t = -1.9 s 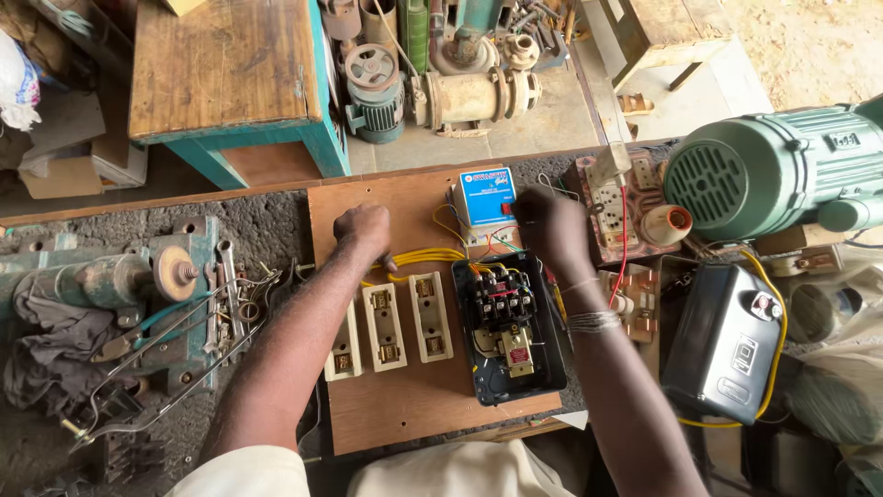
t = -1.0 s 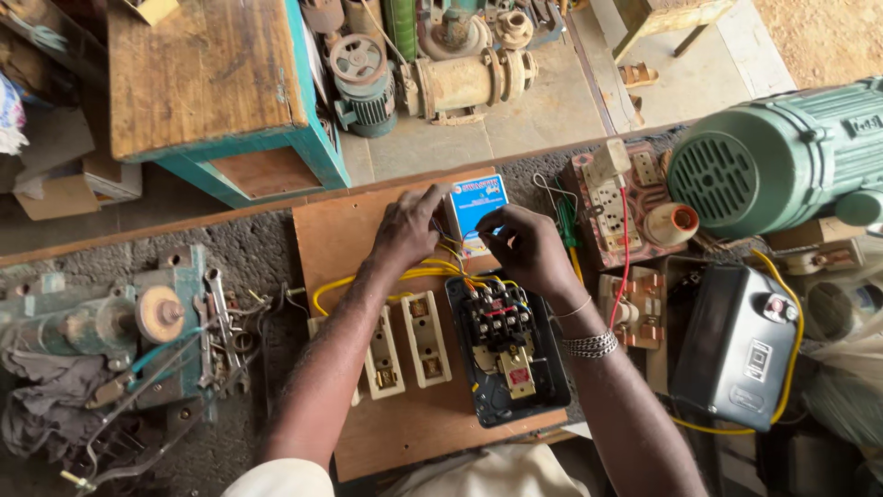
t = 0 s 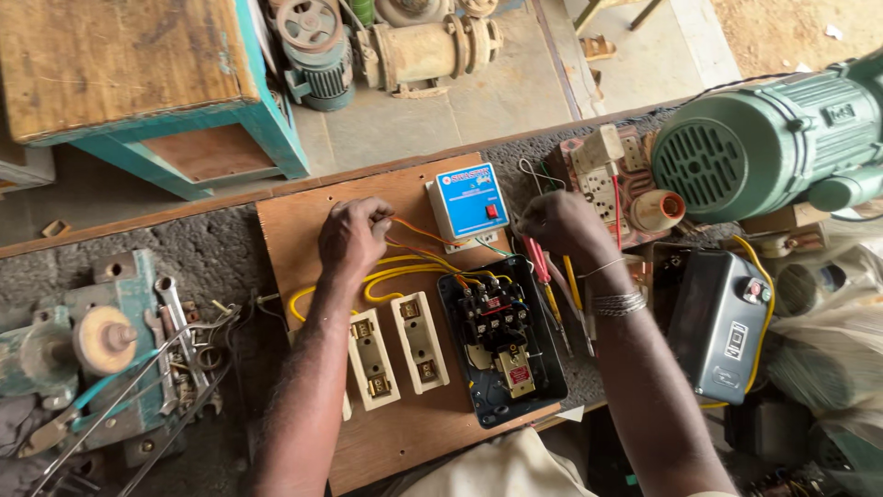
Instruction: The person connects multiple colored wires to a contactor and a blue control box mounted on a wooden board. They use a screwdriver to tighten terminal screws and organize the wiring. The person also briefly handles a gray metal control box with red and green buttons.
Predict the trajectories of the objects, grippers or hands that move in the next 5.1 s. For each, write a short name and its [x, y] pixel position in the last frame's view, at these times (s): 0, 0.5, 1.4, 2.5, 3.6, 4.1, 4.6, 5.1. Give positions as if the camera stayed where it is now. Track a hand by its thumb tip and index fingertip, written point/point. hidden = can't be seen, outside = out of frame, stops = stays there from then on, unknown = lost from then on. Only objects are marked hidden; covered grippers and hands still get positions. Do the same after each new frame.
green wire: [491, 247] hidden hidden [542, 212] hidden hidden [533, 226] [507, 196]
left hand: [388, 222]/[387, 213] [387, 222]/[387, 213] [390, 216]/[390, 204] [516, 216]/[516, 205] [507, 308]/[500, 300] [479, 295]/[455, 290] [437, 253]/[439, 246] [430, 258]/[424, 253]
right hand: [519, 224]/[523, 219] [498, 240]/[506, 238] [499, 216]/[502, 205] [579, 209]/[574, 200] [475, 288]/[453, 244] [481, 292]/[472, 274] [691, 85]/[690, 84] [488, 263]/[476, 257]

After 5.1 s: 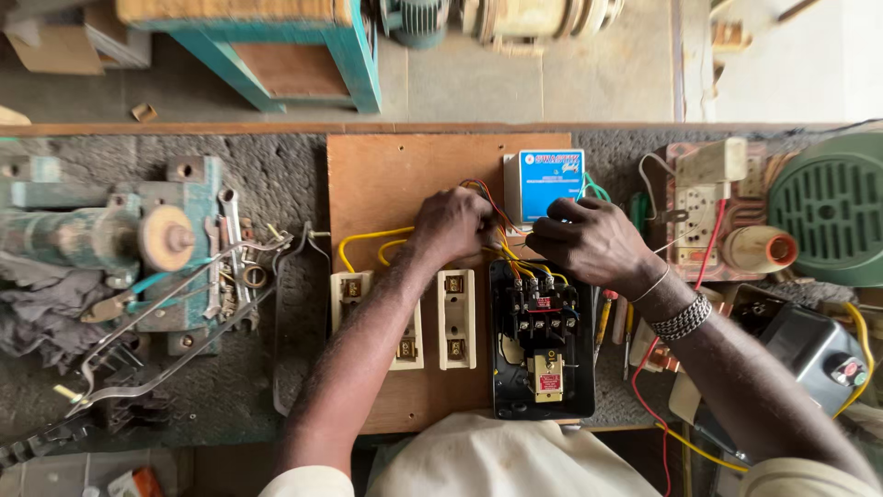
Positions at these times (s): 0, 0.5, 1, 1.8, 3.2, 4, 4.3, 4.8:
green wire: [593, 189] [585, 248] [605, 233] [618, 234] [627, 244] hidden hidden hidden
left hand: [487, 233]/[483, 227] [515, 257]/[509, 201] [516, 244]/[514, 239] [504, 280]/[525, 271] [526, 307]/[534, 291] [489, 242]/[487, 230] [495, 246]/[490, 233] [496, 248]/[493, 239]
right hand: [550, 256]/[539, 246] [550, 236]/[552, 228] [536, 254]/[541, 242] [538, 287]/[543, 280] [542, 296]/[545, 288] [550, 241]/[533, 230] [544, 247]/[512, 256] [552, 246]/[510, 258]

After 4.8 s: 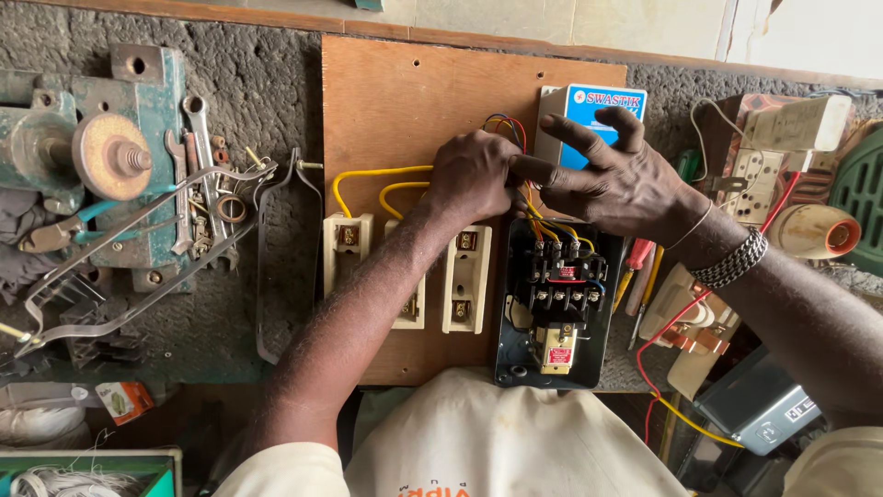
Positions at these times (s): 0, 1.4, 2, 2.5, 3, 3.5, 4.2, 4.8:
green wire: hidden [644, 162] [609, 207] [499, 226] [476, 288] [557, 327] [512, 286] [518, 309]
bunch of thin red, yellow and blue wires: [506, 133] [517, 151] stops
left hand: [514, 188]/[512, 177] [507, 235]/[499, 244] [473, 224]/[489, 217] [474, 242]/[469, 246] [408, 338]/[408, 321] [553, 333]/[565, 291] [498, 306]/[517, 275] [419, 208]/[387, 172]
right hand: [580, 193]/[531, 203] [540, 199]/[524, 209] [542, 197]/[532, 197] [533, 202]/[502, 190] [689, 284]/[684, 258] [563, 342]/[566, 317] [533, 315]/[535, 313] [544, 303]/[548, 295]

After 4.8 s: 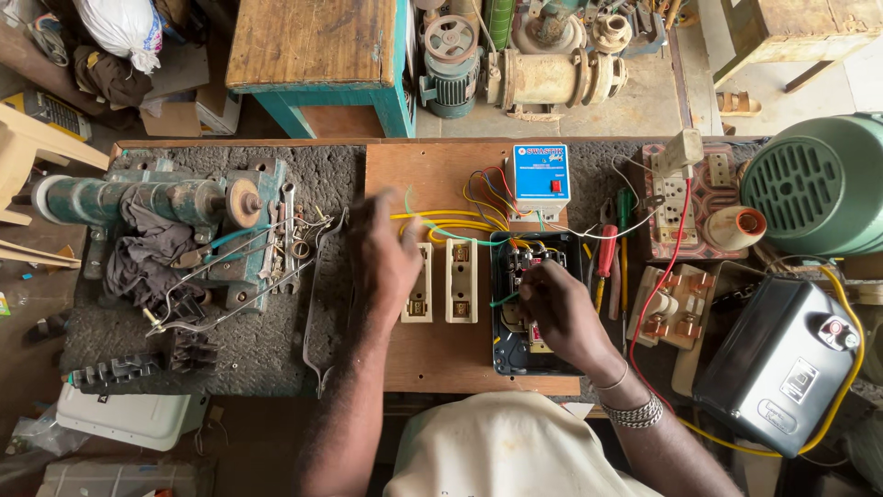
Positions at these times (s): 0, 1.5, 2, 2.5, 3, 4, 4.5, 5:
red-handled screwdriver: [603, 262] [603, 262] [603, 262] [603, 262] [603, 262] [603, 262] [607, 258] [591, 305]
green wire: [502, 298] [468, 263] [486, 265] stops
left hand: [420, 219]/[398, 191] [502, 311]/[505, 305] [508, 308]/[487, 310] [512, 310]/[502, 305] [513, 300]/[510, 297] [499, 302]/[493, 299] [509, 341]/[500, 321] [519, 339]/[512, 334]
right hand: [521, 290]/[524, 284] [527, 316]/[515, 302] [537, 294]/[539, 283] [529, 304]/[526, 293] [535, 295]/[530, 289] [600, 264]/[618, 252] [606, 272]/[629, 257] [588, 316]/[670, 294]

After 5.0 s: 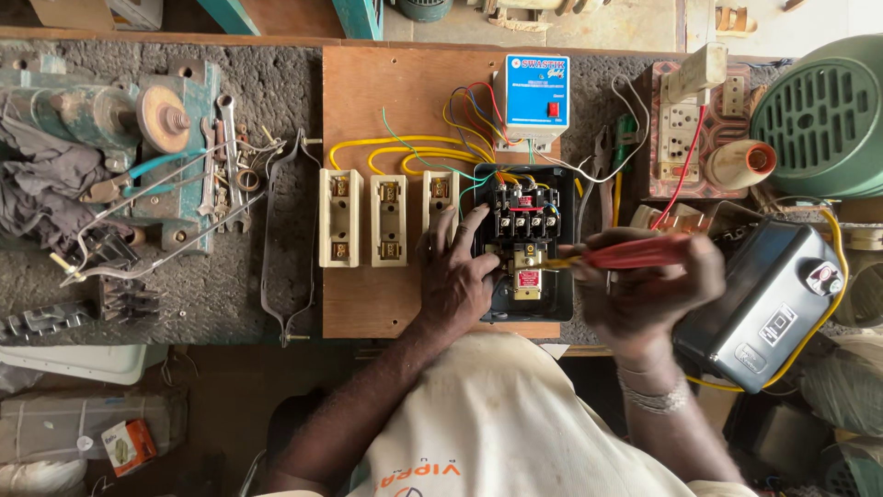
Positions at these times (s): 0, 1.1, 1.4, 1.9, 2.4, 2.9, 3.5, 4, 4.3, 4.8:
red-handled screwdriver: [621, 255] [528, 285] [506, 289] [475, 296] [459, 294] [481, 301] [485, 290] [591, 241] [548, 211] [443, 170]
green wire: [468, 192] [481, 241] [482, 241] [486, 242] [489, 240] [489, 238] [489, 239] [473, 193] stops
left hand: [497, 275]/[491, 271] [489, 270]/[489, 272] [489, 270]/[488, 272] [492, 271]/[492, 273] [491, 269]/[491, 276] [490, 270]/[491, 277] [489, 271]/[493, 274] [500, 268]/[493, 252] [492, 224]/[488, 207] [491, 222]/[490, 215]
right hand: [581, 255]/[686, 235] [525, 270]/[569, 251] [522, 272]/[573, 269] [531, 278]/[588, 285] [532, 273]/[584, 264] [537, 257]/[605, 234] [524, 285]/[511, 273] [587, 223]/[689, 216] [558, 199]/[646, 182] [555, 197]/[594, 161]

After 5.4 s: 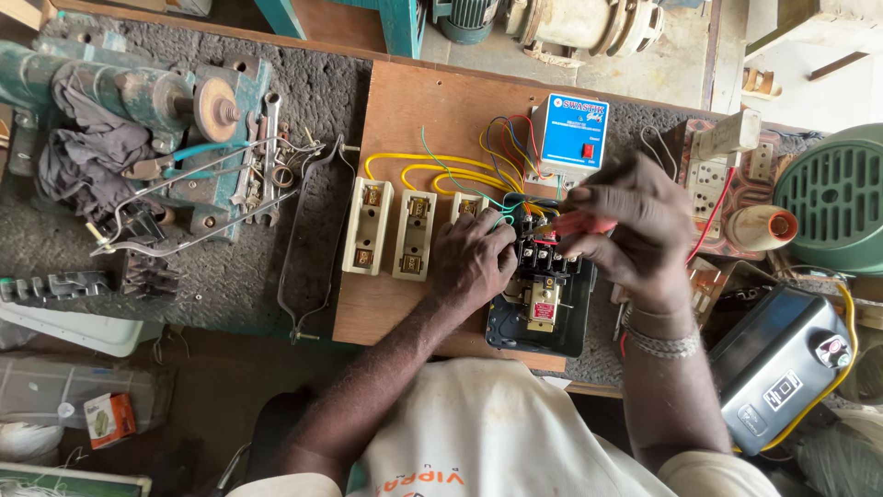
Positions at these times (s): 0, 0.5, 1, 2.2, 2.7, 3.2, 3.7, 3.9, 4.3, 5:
red-handled screwdriver: [573, 222] [566, 213] [557, 186] [570, 184] [573, 192] stops
green wire: [502, 215] [509, 213] [509, 207] [456, 219] [502, 244] [504, 242] [508, 241] stops
left hand: [510, 250]/[505, 242] [503, 243]/[502, 237] [500, 236]/[505, 232] [439, 257]/[455, 178] [491, 243]/[484, 239] [498, 255]/[488, 260] [503, 253]/[490, 258] [504, 251]/[492, 258] [504, 253]/[490, 261] [508, 250]/[499, 249]
right hand: [562, 244]/[575, 193] [557, 218]/[558, 189] [549, 199]/[556, 150] [555, 199]/[592, 146] [556, 205]/[598, 154] [553, 210]/[595, 158] [552, 210]/[594, 157] [551, 211]/[590, 156] stops

